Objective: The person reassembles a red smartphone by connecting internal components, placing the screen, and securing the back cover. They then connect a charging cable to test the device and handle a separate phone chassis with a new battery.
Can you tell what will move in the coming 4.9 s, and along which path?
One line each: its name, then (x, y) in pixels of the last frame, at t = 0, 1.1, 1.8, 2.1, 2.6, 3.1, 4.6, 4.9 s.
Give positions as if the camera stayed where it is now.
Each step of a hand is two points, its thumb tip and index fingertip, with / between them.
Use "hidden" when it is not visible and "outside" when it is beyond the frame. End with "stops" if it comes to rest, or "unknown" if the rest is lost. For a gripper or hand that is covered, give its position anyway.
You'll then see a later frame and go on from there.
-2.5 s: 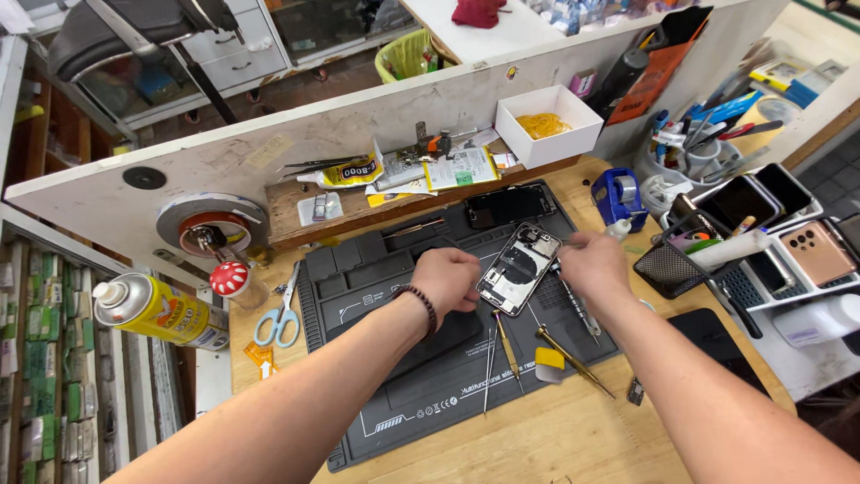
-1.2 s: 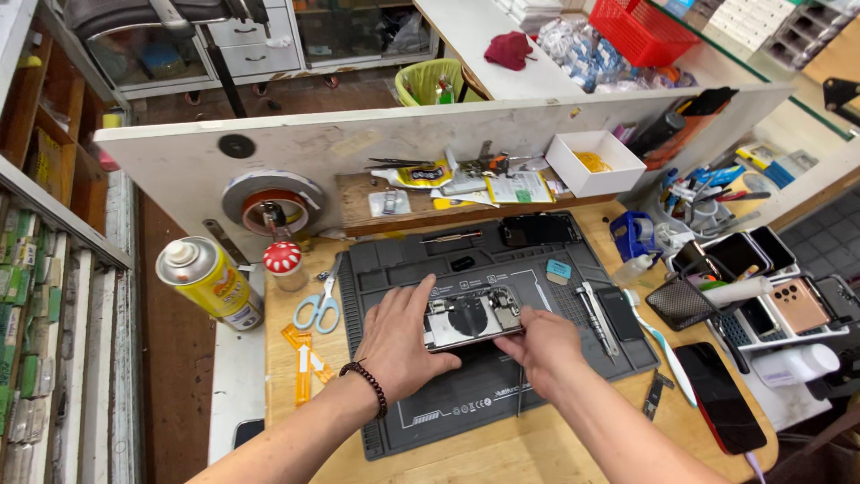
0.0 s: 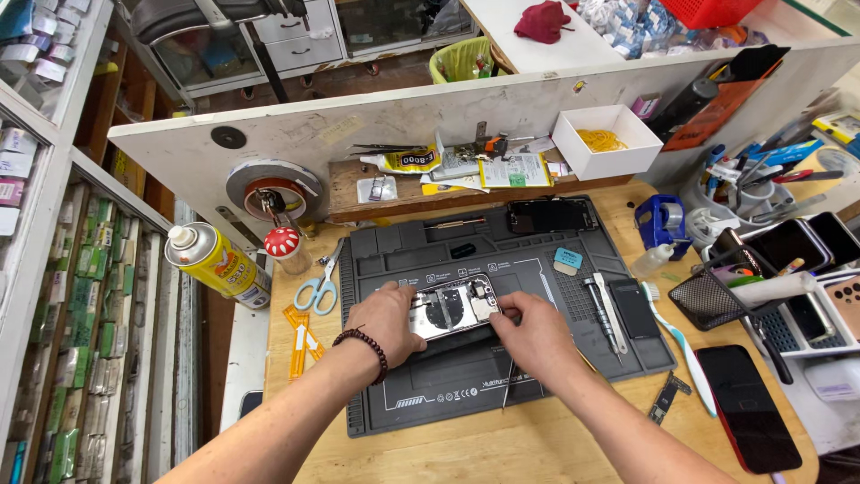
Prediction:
open phone chassis: (451, 308) (389, 324) stops
small phone logic board: (666, 397) (496, 242) (403, 225) (404, 225) (412, 241) (405, 241) (405, 248) (409, 253)
left hand: (422, 348)/(411, 292) (478, 292)/(481, 273) (385, 255)/(385, 222) (384, 251)/(388, 223) (367, 246)/(380, 256) (356, 242)/(384, 255) (364, 250)/(387, 254) (375, 255)/(397, 262)
right hand: (497, 316)/(502, 307) (504, 250)/(504, 199) (462, 210)/(438, 183) (467, 209)/(443, 195) (466, 207)/(459, 219) (462, 219)/(446, 202) (465, 212)/(445, 217) (463, 210)/(449, 227)

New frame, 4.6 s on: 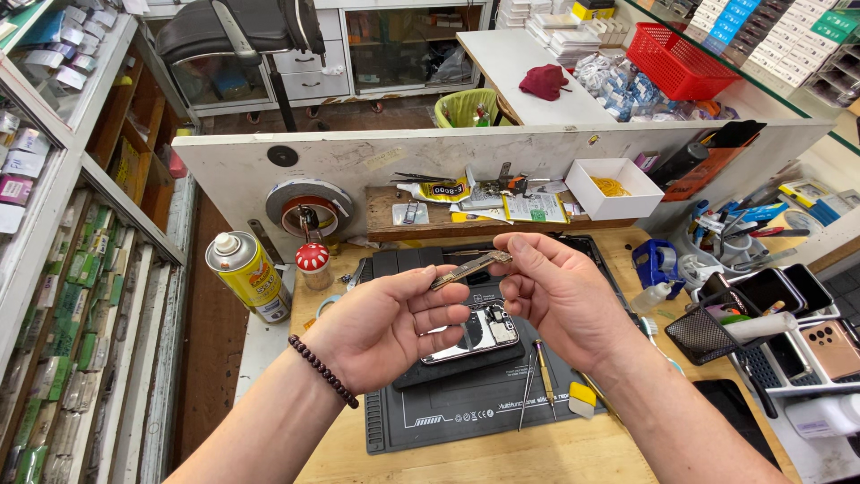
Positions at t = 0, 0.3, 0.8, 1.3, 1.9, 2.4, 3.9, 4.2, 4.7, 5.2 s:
small phone logic board: (469, 269) (470, 274) (463, 285) (462, 274) (476, 285) (477, 285) (453, 324) (394, 298) (406, 264) (404, 268)
flat black phone battery: hidden hidden (633, 336) (633, 336) (633, 336) (633, 336) (633, 336) (633, 336) (633, 336) (646, 321)
left hand: (426, 269)/(445, 274) (433, 274)/(452, 281) (447, 280)/(450, 293) (434, 257)/(454, 270) (437, 246)/(467, 277) (439, 246)/(469, 276) (444, 345)/(443, 332) (383, 318)/(373, 309) (402, 276)/(383, 260) (427, 307)/(421, 300)
right hand: (522, 241)/(499, 245) (518, 240)/(500, 254) (502, 252)/(494, 262) (509, 252)/(493, 267) (471, 293)/(476, 280) (469, 289)/(473, 279) (457, 334)/(456, 300) (451, 354)/(449, 303) (583, 346)/(584, 343) (629, 355)/(656, 332)

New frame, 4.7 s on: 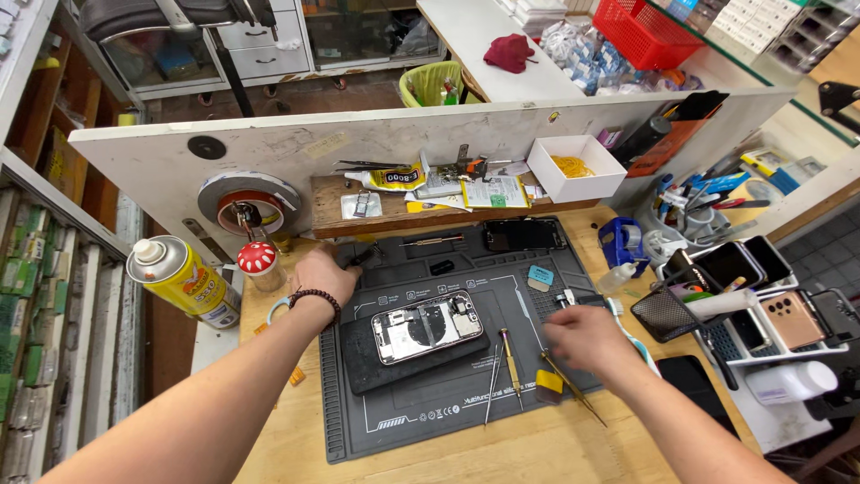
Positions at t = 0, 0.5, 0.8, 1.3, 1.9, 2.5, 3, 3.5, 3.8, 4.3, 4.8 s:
flat black phone battery: (593, 302) (602, 309) (603, 310) (490, 282) (421, 310) (424, 305) (419, 305) (412, 315) (413, 299) (417, 311) (417, 298)
left hand: (358, 269)/(337, 252) (381, 303)/(376, 295) (403, 307)/(400, 302) (429, 263)/(452, 296) (414, 285)/(424, 294) (423, 279)/(427, 277) (418, 278)/(423, 268) (424, 288)/(429, 279) (425, 292)/(426, 279) (422, 288)/(426, 267) (426, 302)/(428, 291)
right hand: (547, 330)/(548, 327) (593, 336)/(619, 310) (601, 335)/(617, 328) (525, 294)/(524, 273) (475, 276)/(469, 264) (469, 283)/(465, 272) (467, 287)/(459, 286) (439, 297)/(443, 270) (439, 294)/(443, 275) (448, 281)/(444, 276) (459, 279)/(450, 257)

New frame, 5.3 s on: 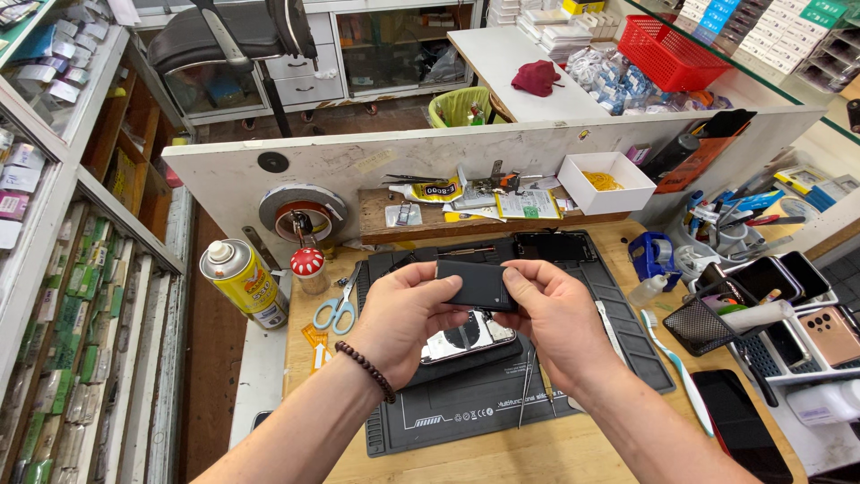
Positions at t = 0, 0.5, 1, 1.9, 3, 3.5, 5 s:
flat black phone battery: (476, 285) (480, 284) (468, 282) (478, 319) (416, 288) (416, 288) hidden
black phone screen assembly: (552, 246) (552, 246) (552, 246) (552, 246) (554, 252) (547, 249) (435, 276)
left hand: (454, 276)/(461, 271) (455, 273)/(463, 271) (433, 266)/(447, 263) (458, 328)/(456, 323) (386, 278)/(381, 274) (408, 288)/(409, 283) (433, 279)/(439, 277)
right hand: (512, 271)/(499, 272) (507, 273)/(491, 283) (498, 287)/(493, 292) (485, 316)/(483, 314) (592, 252)/(590, 258) (571, 252)/(579, 258) (484, 297)/(486, 304)

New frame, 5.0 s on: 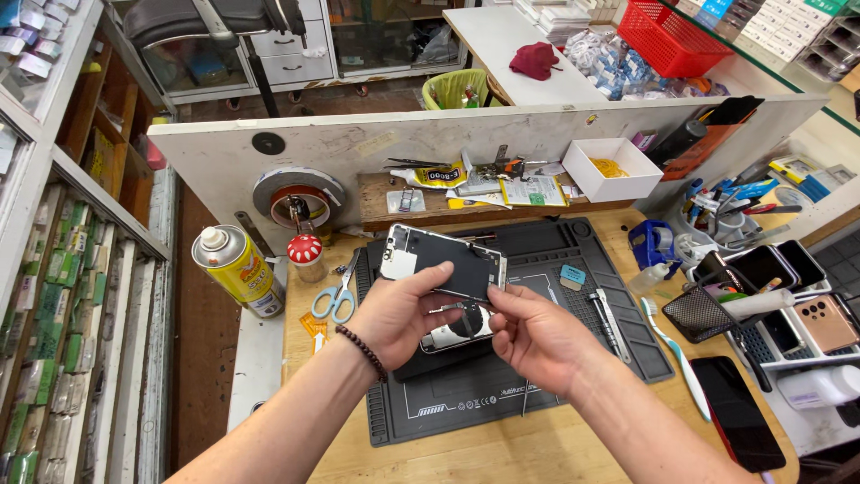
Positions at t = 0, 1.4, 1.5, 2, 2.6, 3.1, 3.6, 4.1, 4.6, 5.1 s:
black phone screen assembly: (443, 265) (454, 292) (453, 291) (458, 270) (459, 272) (462, 267) (469, 257) (479, 286) (480, 294) (472, 272)
left hand: (443, 268)/(448, 266) (443, 290)/(448, 289) (441, 289)/(446, 289) (426, 269)/(433, 270) (429, 274)/(430, 275) (407, 218)/(436, 257) (458, 289)/(443, 265) (468, 325)/(451, 280) (463, 317)/(473, 248) (460, 295)/(461, 297)
right hand: (494, 286)/(495, 293) (499, 283)/(489, 276) (500, 280)/(487, 277) (519, 261)/(497, 269) (522, 264)/(493, 278) (524, 246)/(501, 274) (522, 235)/(504, 230) (538, 276)/(539, 269) (484, 334)/(481, 257) (447, 321)/(502, 248)

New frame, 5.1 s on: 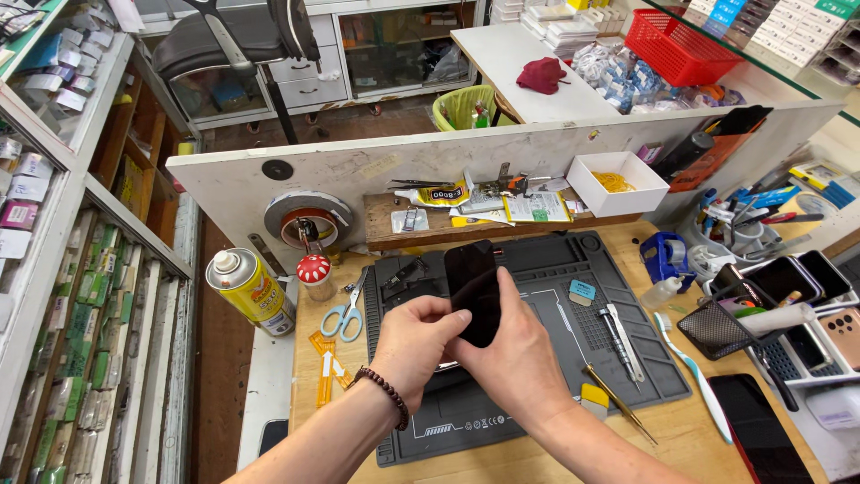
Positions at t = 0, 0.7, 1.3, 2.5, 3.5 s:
black phone screen assembly: (473, 292) (480, 317) (485, 315) (486, 333) (487, 315)
left hand: (463, 315)/(465, 316) (474, 362)/(449, 303) (473, 340)/(459, 323) (477, 369)/(467, 321) (469, 337)/(466, 318)
right hand: (449, 342)/(503, 267) (506, 294)/(506, 308) (563, 307)/(558, 312) (516, 318)/(519, 317) (523, 321)/(516, 308)

